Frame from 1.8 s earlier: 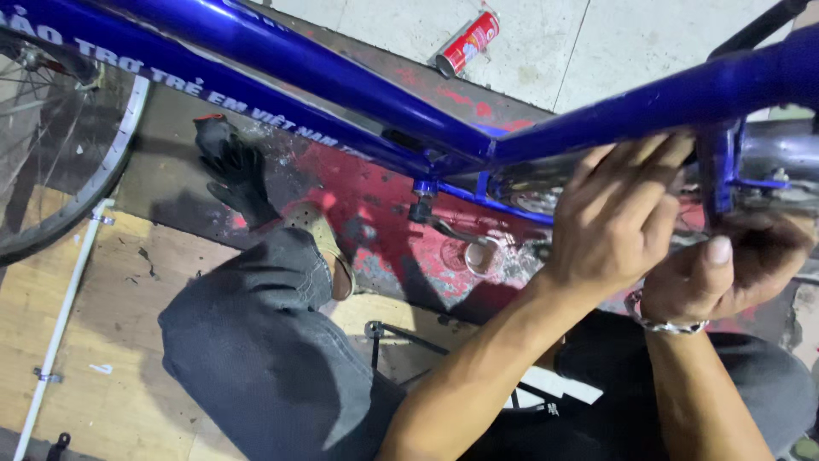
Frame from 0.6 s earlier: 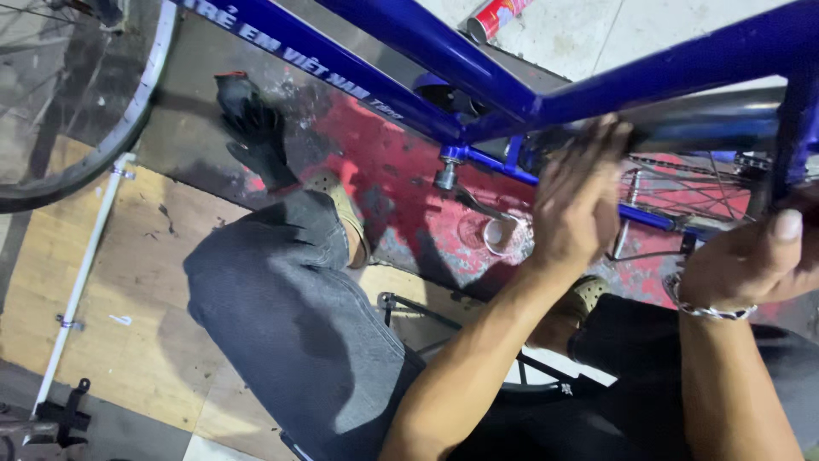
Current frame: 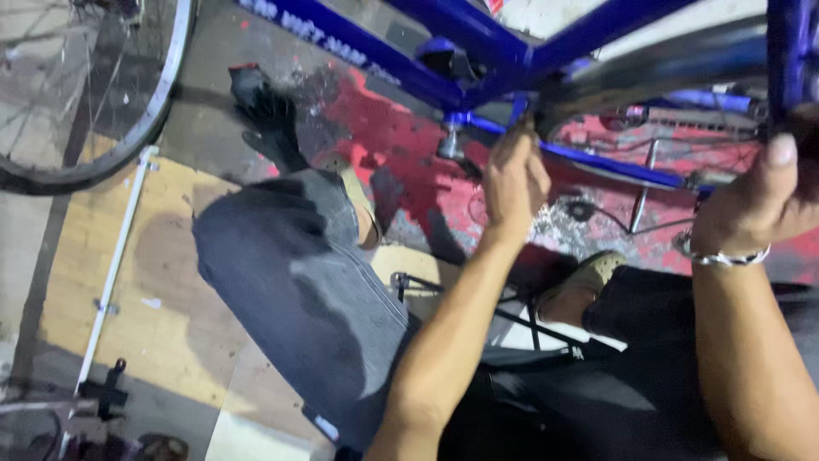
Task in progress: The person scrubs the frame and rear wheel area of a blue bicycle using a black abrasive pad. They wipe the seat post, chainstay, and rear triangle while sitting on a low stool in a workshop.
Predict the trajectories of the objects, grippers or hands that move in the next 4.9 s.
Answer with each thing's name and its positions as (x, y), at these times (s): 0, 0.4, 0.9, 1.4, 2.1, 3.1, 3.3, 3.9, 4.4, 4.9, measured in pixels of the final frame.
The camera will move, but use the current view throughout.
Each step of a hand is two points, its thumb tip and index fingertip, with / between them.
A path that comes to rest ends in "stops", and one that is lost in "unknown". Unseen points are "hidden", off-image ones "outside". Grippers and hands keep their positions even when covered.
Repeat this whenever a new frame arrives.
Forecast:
black abrasive pad: (529, 118) hidden hidden hidden (594, 78) (696, 69) (642, 73) (574, 72) (573, 88) (614, 90)
left hand: (539, 141)/(540, 125) (497, 221)/(493, 218) (496, 211)/(496, 209) (496, 211)/(499, 210) (594, 121)/(609, 76) (659, 123)/(690, 91) (626, 118)/(665, 88) (575, 121)/(577, 75) (578, 119)/(577, 76) (592, 125)/(591, 88)
right hand: (779, 146)/(789, 120) (623, 200)/(632, 184) (488, 343)/(486, 325) (473, 348)/(465, 328) (545, 277)/(540, 236) (737, 163)/(728, 156) (764, 157)/(754, 155) (679, 163)/(684, 170) (602, 182)/(605, 143) (556, 222)/(552, 183)

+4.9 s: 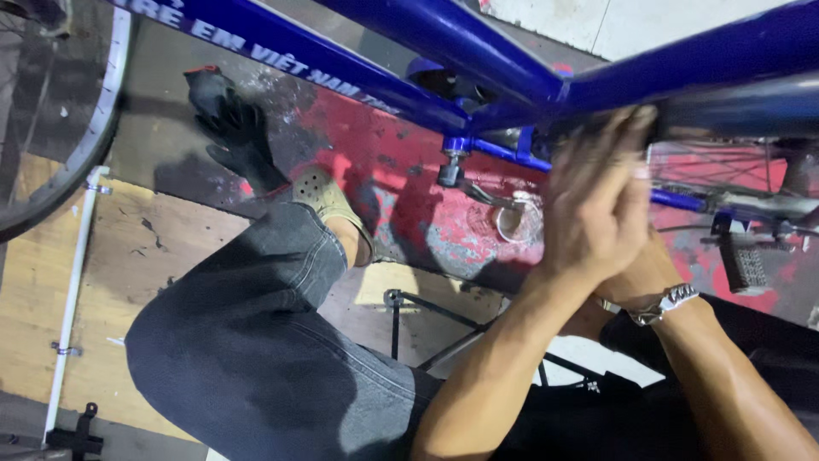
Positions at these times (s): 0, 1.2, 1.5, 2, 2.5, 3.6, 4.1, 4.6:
black abrasive pad: (644, 124) (590, 130) (571, 126) (656, 106) (578, 122) (602, 123) (594, 125) (579, 128)
left hand: (617, 163)/(616, 122) (608, 153)/(601, 115) (591, 143)/(587, 111) (626, 148)/(618, 111) (591, 145)/(583, 110) (601, 137)/(597, 107) (593, 141)/(590, 112) (571, 145)/(564, 115)
right hand: (571, 249)/(566, 206) (576, 243)/(578, 199) (567, 245)/(570, 192) (572, 241)/(574, 210) (573, 243)/(583, 189) (567, 256)/(573, 198) (569, 247)/(577, 194) (568, 243)/(582, 186)

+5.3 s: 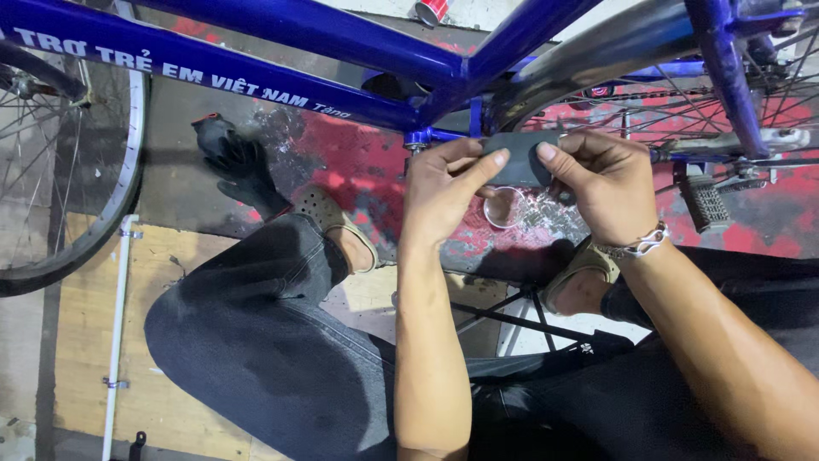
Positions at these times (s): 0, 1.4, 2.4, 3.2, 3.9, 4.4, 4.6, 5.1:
black abrasive pad: (522, 158) (532, 114) (540, 92) (491, 121) (525, 115) (519, 118) (529, 111) (525, 113)
left hand: (501, 156)/(497, 149) (527, 147)/(525, 130) (526, 130)/(522, 102) (495, 135)/(488, 117) (538, 120)/(533, 98) (542, 125)/(537, 99) (549, 123)/(540, 100) (553, 122)/(543, 104)
right hand: (545, 153)/(546, 154) (525, 243)/(524, 217) (520, 241)/(519, 223) (516, 247)/(519, 220) (518, 254)/(514, 223) (519, 256)/(517, 226) (514, 254)/(512, 223) (516, 233)/(516, 208)

